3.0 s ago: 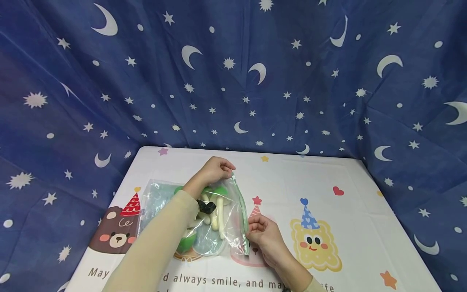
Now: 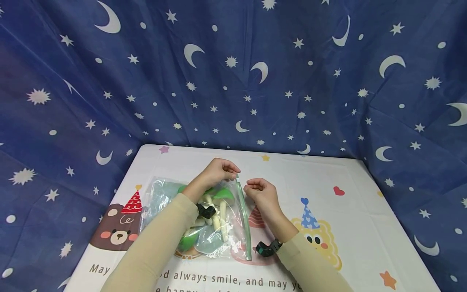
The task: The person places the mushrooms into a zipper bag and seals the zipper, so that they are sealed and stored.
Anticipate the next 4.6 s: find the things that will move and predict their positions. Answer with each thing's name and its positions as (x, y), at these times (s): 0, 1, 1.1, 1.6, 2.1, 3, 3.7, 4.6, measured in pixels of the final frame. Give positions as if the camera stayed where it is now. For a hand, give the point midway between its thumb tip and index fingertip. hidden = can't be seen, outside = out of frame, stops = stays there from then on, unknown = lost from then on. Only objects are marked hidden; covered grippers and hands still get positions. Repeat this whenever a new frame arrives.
right hand: (245, 186) (238, 180) (238, 180) (238, 180) (238, 183) (239, 187) (239, 191) (239, 197)

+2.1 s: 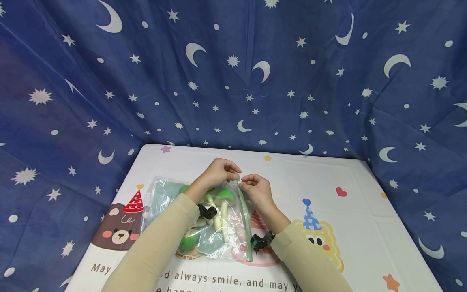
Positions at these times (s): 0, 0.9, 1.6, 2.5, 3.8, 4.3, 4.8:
left hand: (238, 175) (237, 174) (235, 171) (235, 170) (233, 169) stops
right hand: (240, 183) (240, 187) (240, 191) (241, 197) (243, 202) (244, 205) (245, 209)

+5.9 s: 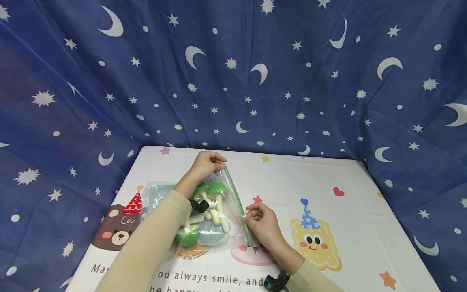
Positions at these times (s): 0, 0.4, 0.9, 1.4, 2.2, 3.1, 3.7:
left hand: (225, 164) (224, 163) (223, 162) (221, 162) (222, 162) (220, 160) (208, 157)
right hand: (244, 214) (245, 216) (247, 217) (249, 221) (253, 225) (258, 216) (265, 206)

